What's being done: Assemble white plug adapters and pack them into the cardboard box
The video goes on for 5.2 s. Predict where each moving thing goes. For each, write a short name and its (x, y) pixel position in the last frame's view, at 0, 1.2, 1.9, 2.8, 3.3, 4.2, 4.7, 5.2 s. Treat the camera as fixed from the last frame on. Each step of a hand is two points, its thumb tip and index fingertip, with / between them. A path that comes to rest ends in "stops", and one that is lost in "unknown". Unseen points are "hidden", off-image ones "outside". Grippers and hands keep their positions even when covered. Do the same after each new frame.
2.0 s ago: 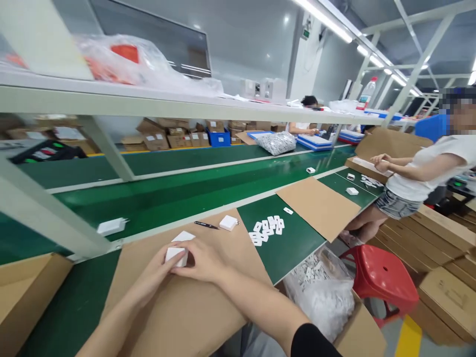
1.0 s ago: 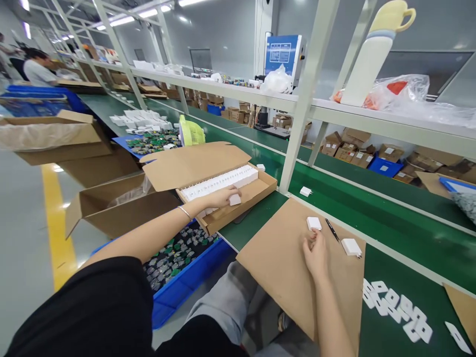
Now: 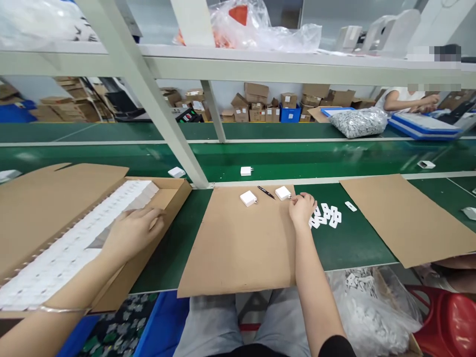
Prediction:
white plug adapter: (246, 172) (258, 173) (219, 199) (223, 204) (230, 203) (235, 206) (241, 206) (243, 207)
white slotted adapter cover: hidden hidden (304, 204) (269, 206) (260, 202) (242, 206) (246, 208) (247, 208)
left hand: (163, 217)/(164, 217) (262, 174)/(257, 170) (231, 200)/(226, 192) (235, 204)/(230, 197) (239, 209)/(237, 201) (239, 204)/(243, 203) (237, 204)/(249, 202) (243, 206)/(250, 203)
right hand: (297, 203)/(295, 200) (307, 210)/(304, 201) (304, 205)/(305, 201) (270, 206)/(269, 200) (260, 207)/(260, 200) (251, 203)/(250, 203) (246, 204)/(249, 206) (251, 201)/(251, 207)

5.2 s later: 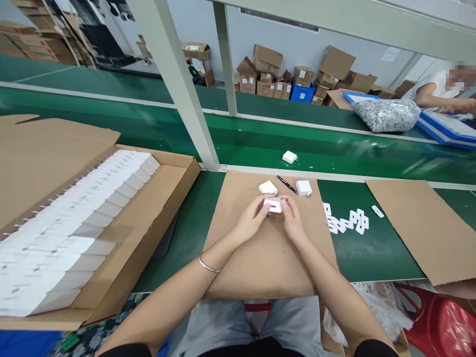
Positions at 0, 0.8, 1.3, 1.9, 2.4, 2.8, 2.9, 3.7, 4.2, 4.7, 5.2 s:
white plug adapter: (273, 206) (272, 208) (273, 206) (276, 206) (276, 206) (276, 206) (276, 206) (267, 206) (265, 203) (249, 212) (107, 214)
white slotted adapter cover: (273, 205) (272, 208) (274, 205) (276, 206) (276, 206) (276, 206) (276, 206) (270, 203) (268, 200) (244, 205) hidden
white slotted adapter cover: hidden hidden hidden hidden hidden hidden hidden (327, 207) (330, 205) (312, 193) (288, 207)
left hand: (270, 203)/(275, 199) (270, 201)/(274, 203) (257, 195)/(273, 198) (276, 210)/(277, 201) (276, 210)/(277, 201) (276, 210)/(276, 203) (276, 210)/(276, 203) (271, 209)/(266, 204) (270, 208)/(267, 198) (253, 212)/(246, 208) (123, 215)/(124, 203)
right hand: (280, 198)/(276, 203) (274, 202)/(276, 214) (279, 199)/(279, 210) (291, 194)/(280, 211) unknown

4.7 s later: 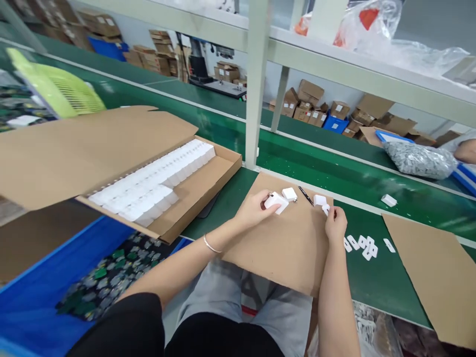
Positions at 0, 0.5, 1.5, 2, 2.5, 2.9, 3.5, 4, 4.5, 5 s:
white plug adapter: (276, 203) (188, 177) (182, 188) (179, 193) stops
white plug adapter: (247, 139) (247, 139) (247, 139) (300, 167) (321, 175) (336, 202) (324, 192) (312, 198) (309, 200) (307, 196)
white slotted adapter cover: (326, 209) (302, 215) (301, 215) (300, 211) (303, 209) (314, 206) (319, 204) (290, 209) (288, 210) (285, 206)
left hand: (278, 205)/(272, 201) (192, 182)/(194, 175) (229, 176)/(222, 174) (289, 167)/(280, 164) (302, 178)/(302, 165) (295, 211)/(294, 198) (295, 212)/(289, 199) (289, 215)/(290, 203) (286, 206)/(289, 205) (285, 201)/(287, 203)
right hand: (334, 209)/(329, 212) (298, 216)/(301, 211) (298, 215)/(300, 213) (300, 211)/(302, 209) (303, 209)/(305, 207) (312, 206)/(314, 203) (317, 204)/(321, 200) (288, 210)/(289, 202) (287, 213)/(287, 204) (289, 207)/(287, 208)

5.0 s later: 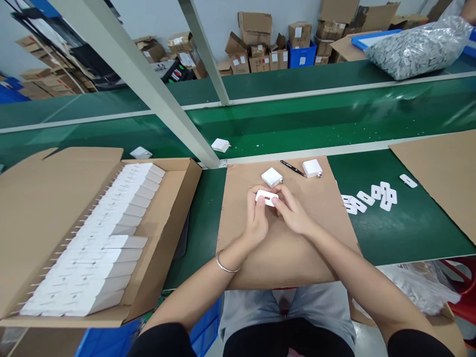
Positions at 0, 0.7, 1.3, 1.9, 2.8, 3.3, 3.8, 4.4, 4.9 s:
white plug adapter: (266, 199) (277, 196) (275, 195) (276, 200) (212, 191) (139, 230) stops
white slotted adapter cover: (267, 198) (278, 195) (276, 195) (276, 199) (209, 188) hidden hidden hidden hidden
left hand: (261, 195)/(268, 193) (269, 193)/(279, 187) (271, 192)/(276, 189) (272, 193)/(275, 195) (216, 186)/(210, 172) (154, 223)/(143, 224) (252, 271)/(247, 239) (273, 278)/(276, 249) (281, 186)/(266, 173)
right hand: (271, 198)/(272, 197) (279, 195)/(279, 190) (281, 186)/(279, 192) (277, 193)/(280, 195) (292, 182)/(291, 181) (300, 187)/(298, 185) (359, 193)/(371, 179) (361, 194)/(361, 184) (354, 195)/(363, 181)

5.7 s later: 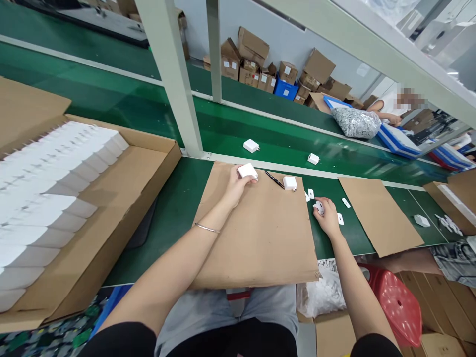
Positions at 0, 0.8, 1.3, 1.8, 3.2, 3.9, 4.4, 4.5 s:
white plug adapter: (251, 146) (251, 146) (251, 146) (251, 146) (233, 163) (251, 174) (256, 175) (256, 176)
white slotted adapter cover: (318, 207) (316, 210) (313, 214) (285, 200) hidden (275, 191) (261, 199) (260, 199)
left hand: (252, 176)/(245, 166) (251, 177)/(246, 169) (251, 177)/(247, 169) (255, 179)/(249, 170) (245, 172)/(240, 162) (257, 181)/(256, 169) (261, 180)/(256, 174) (259, 178)/(256, 175)
right hand: (316, 207)/(315, 199) (313, 208)/(313, 207) (314, 207)/(317, 213) (280, 192)/(282, 193) (261, 198)/(253, 185) (280, 196)/(274, 185) (263, 202)/(270, 200) (262, 201)/(268, 199)

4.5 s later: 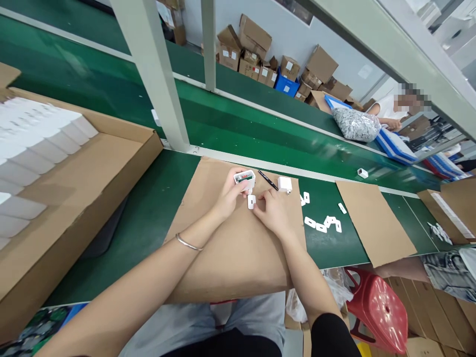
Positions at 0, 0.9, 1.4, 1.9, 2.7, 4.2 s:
white plug adapter: (244, 179) (257, 197) (255, 197) (265, 197) (274, 198) (267, 197)
white slotted adapter cover: (251, 201) (256, 196) (257, 196) (258, 195) (262, 197) (248, 201)
left hand: (249, 180)/(247, 175) (253, 187)/(256, 188) (256, 192)/(257, 189) (257, 195)/(260, 188) (262, 194)/(252, 201) (249, 179)/(262, 189)
right hand: (253, 204)/(259, 202) (253, 199)/(255, 192) (257, 200)/(257, 193) (268, 189)/(262, 199) (269, 192)/(264, 191) (252, 202)/(255, 188)

